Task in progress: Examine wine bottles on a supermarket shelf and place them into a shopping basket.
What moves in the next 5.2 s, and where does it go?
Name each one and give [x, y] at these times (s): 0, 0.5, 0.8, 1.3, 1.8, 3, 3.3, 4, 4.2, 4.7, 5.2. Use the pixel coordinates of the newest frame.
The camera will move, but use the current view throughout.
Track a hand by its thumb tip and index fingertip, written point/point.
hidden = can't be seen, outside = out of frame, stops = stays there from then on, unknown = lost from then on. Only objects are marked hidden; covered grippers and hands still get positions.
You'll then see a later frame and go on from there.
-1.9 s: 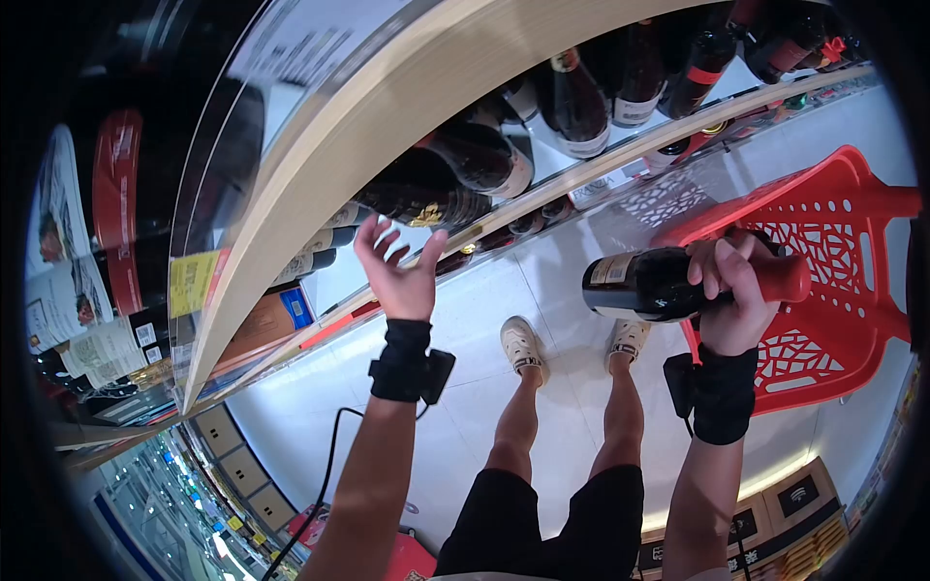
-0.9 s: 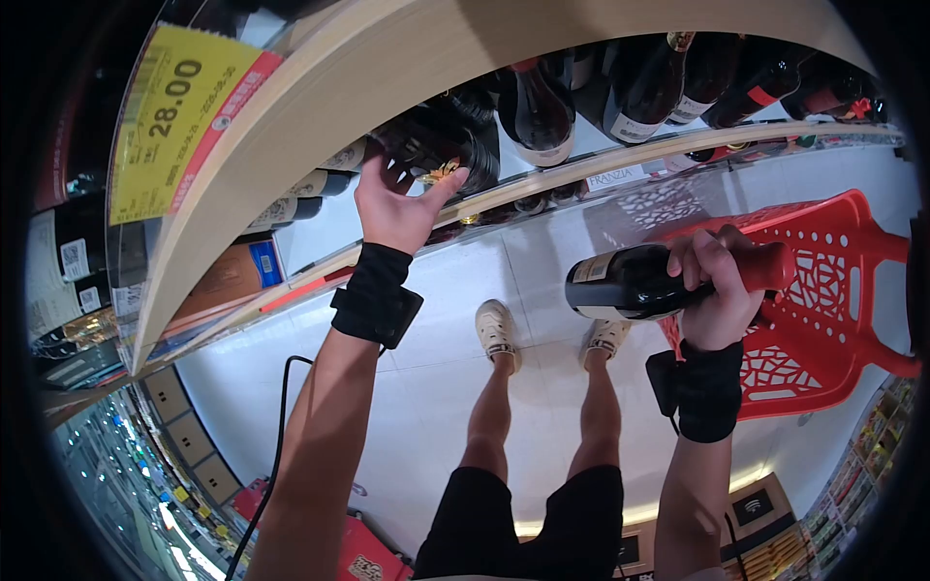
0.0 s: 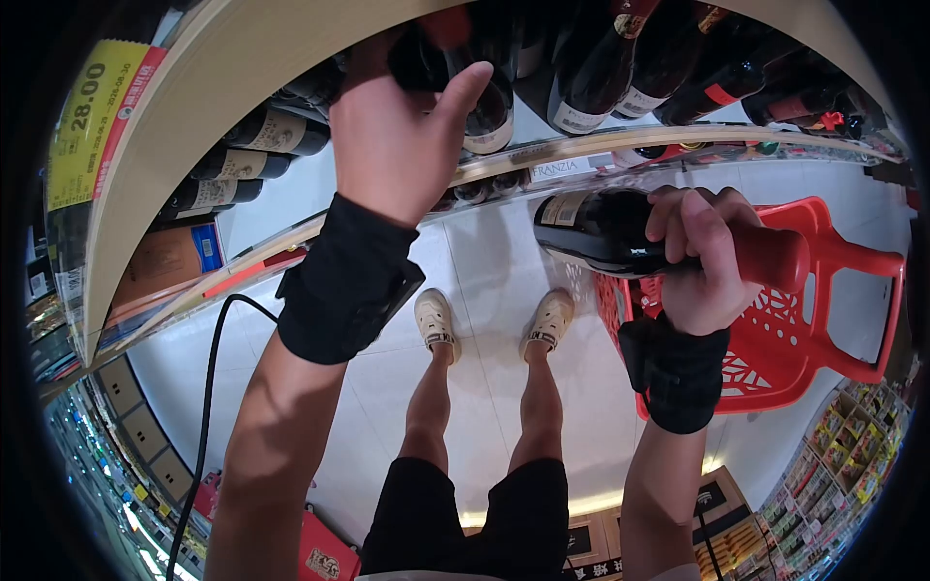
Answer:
red-capped wine bottle with cream label: [632, 232] [636, 186] [613, 160] [581, 135] [543, 112] [529, 99] [526, 98] [519, 109] [520, 115] [518, 135] [518, 135]
black wine bottle with gold emblem: [411, 70] [420, 73] [409, 78] [397, 93] hidden hidden hidden hidden hidden hidden hidden
left hand: [481, 76]/[419, 32] [444, 63]/[423, 36] [434, 66]/[410, 41] [411, 79]/[400, 50] [408, 85]/[390, 63] [412, 74]/[399, 39] [407, 70]/[388, 35] [415, 79]/[380, 27] [421, 83]/[383, 30] [431, 82]/[403, 49] [445, 93]/[414, 71]
right hand: [697, 202]/[700, 246] [722, 169]/[724, 217] [699, 141]/[704, 186] [631, 107]/[650, 152] [564, 77]/[586, 112] [502, 39]/[500, 27] [495, 63]/[503, 30] [496, 72]/[517, 27] [500, 77]/[517, 29] [561, 97]/[576, 67] [564, 249]/[564, 231]

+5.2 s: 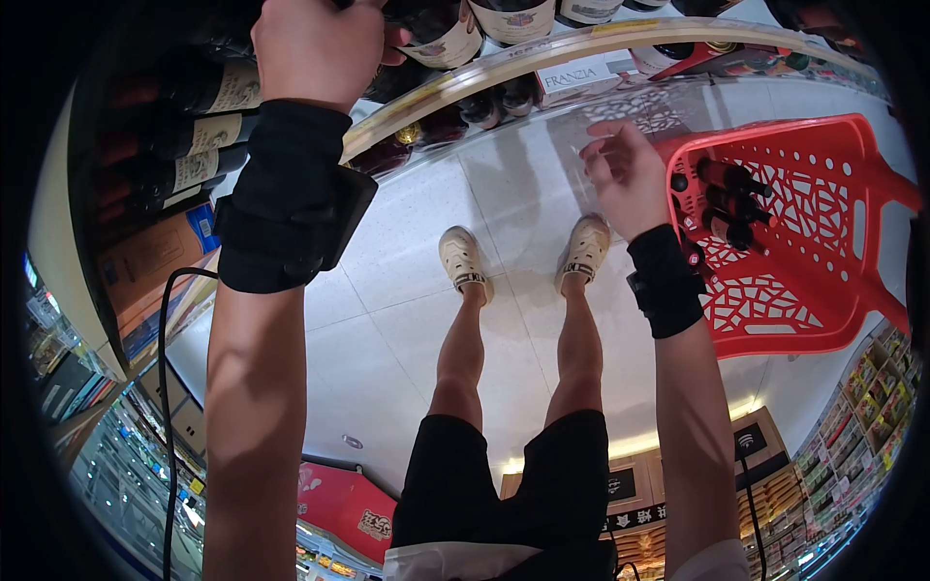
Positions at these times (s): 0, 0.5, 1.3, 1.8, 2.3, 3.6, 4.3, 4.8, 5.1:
red-capped wine bottle with cream label: [513, 12] [513, 12] [513, 12] [513, 12] [513, 12] outside stops
black wine bottle with gold emblem: hidden hidden hidden hidden hidden [312, 66] [329, 57] stops
left hand: outside outside outside outside outside outside [326, 88]/[290, 62] [328, 135]/[315, 126] [360, 121]/[291, 93]
right hand: [594, 156]/[591, 134] [587, 206]/[588, 186] [577, 244]/[578, 229] [576, 209]/[578, 194] outside outside outside stops

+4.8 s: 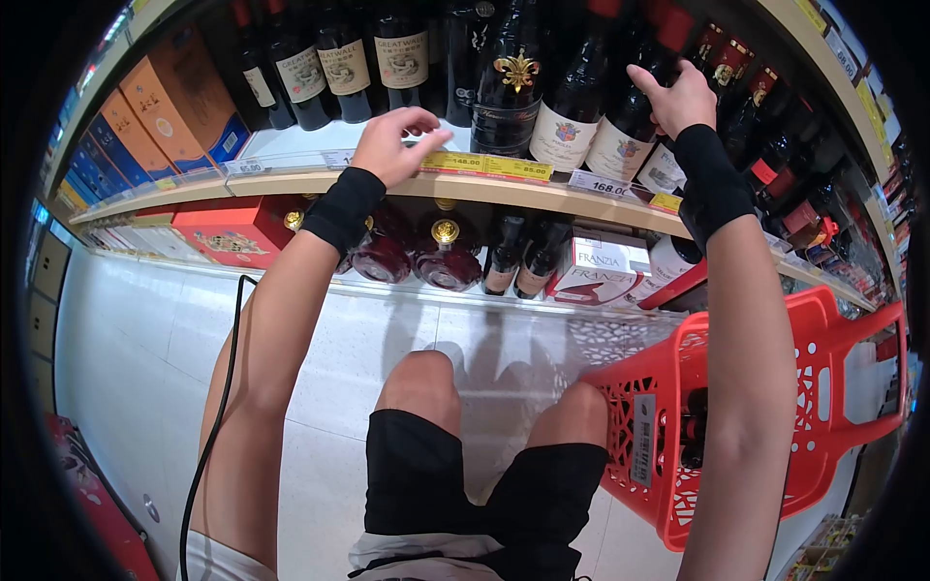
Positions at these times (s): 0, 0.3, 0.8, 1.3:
left hand: [442, 134]/[434, 124] [482, 140]/[447, 86] [515, 121]/[476, 72] [510, 103]/[480, 67]

